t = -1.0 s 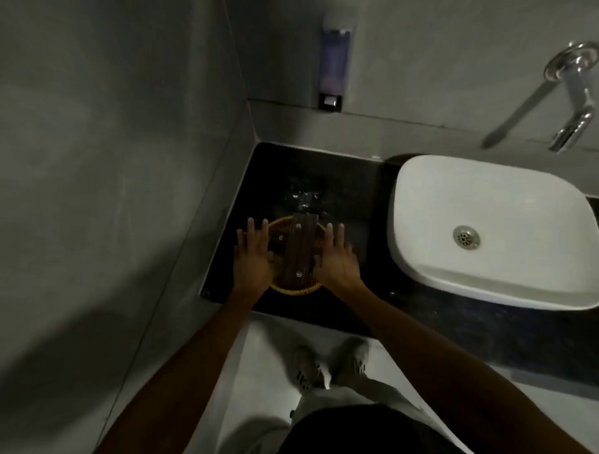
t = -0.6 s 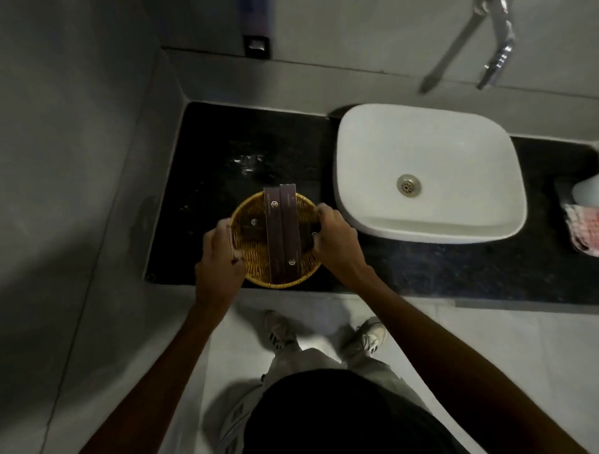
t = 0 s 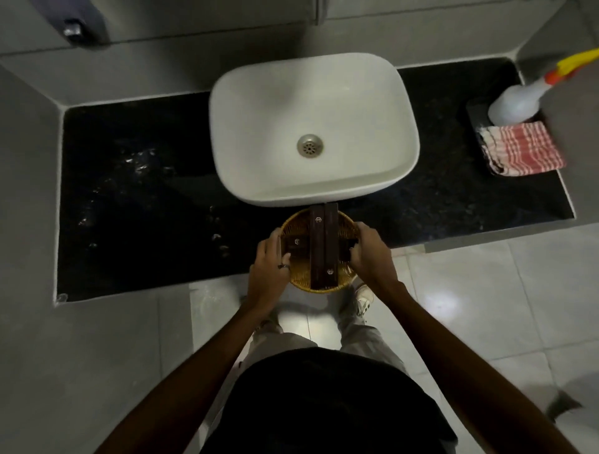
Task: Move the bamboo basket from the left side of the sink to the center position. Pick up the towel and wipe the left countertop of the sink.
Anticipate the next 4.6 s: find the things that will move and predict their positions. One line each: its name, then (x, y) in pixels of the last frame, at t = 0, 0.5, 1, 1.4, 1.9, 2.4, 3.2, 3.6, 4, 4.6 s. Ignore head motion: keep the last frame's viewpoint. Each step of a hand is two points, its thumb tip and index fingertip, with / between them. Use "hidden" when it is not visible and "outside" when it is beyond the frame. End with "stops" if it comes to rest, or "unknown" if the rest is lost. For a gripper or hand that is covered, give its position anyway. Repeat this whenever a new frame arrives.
red and white checked towel: (520, 149) (520, 149) (497, 151) (497, 135) (298, 197) (219, 249) (216, 209) (160, 159) (131, 167) (130, 164)
left hand: (289, 257)/(278, 230) (447, 202)/(435, 168) (493, 170)/(479, 142) (488, 133)/(483, 154) (264, 205)/(261, 189) (176, 254)/(165, 237) (167, 231)/(146, 214) (169, 231)/(146, 214) (145, 217)/(117, 203) (161, 177)/(141, 149)
right hand: (352, 247)/(351, 232) (481, 187)/(500, 166) (527, 149)/(544, 148) (519, 147)/(518, 127) (305, 193)/(298, 170) (223, 248)/(247, 220) (170, 205)/(218, 186) (122, 177)/(150, 140) (114, 165)/(114, 134) (189, 180)/(202, 155)

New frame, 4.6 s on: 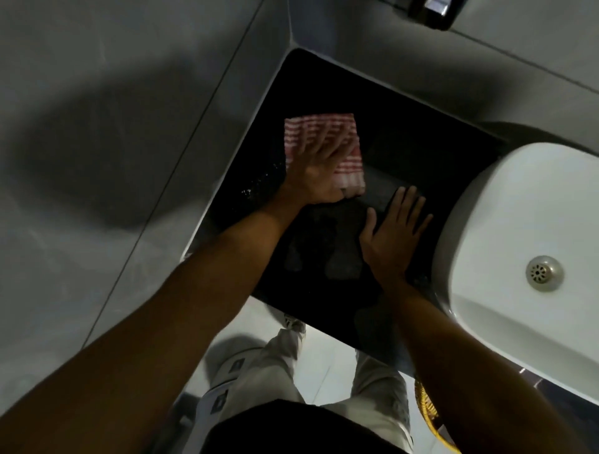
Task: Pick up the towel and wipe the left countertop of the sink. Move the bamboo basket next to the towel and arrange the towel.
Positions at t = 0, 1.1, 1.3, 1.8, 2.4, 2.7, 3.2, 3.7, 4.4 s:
round bamboo basket with brown boxes: (435, 417) (435, 417) (435, 417) (435, 417) (435, 417) (435, 417) (435, 417) (332, 282) (312, 265)
red and white checked towel: (324, 154) (244, 270) (286, 287) (317, 318) (331, 188) (327, 188) (327, 188) (327, 188) (340, 179)
left hand: (350, 194)/(346, 146) (290, 285)/(268, 254) (321, 315)/(317, 279) (281, 280)/(302, 286) (298, 150)/(312, 157) (339, 285)/(340, 242) (454, 410)/(474, 375) (290, 286)/(295, 255) (322, 170)/(291, 155)
right hand: (374, 214)/(406, 195) (371, 216)/(401, 196) (373, 224)/(392, 205) (360, 279)/(338, 288) (366, 189)/(373, 176) (379, 296)/(401, 259) (515, 453)/(553, 431) (371, 312)/(371, 295) (362, 182)/(368, 188)

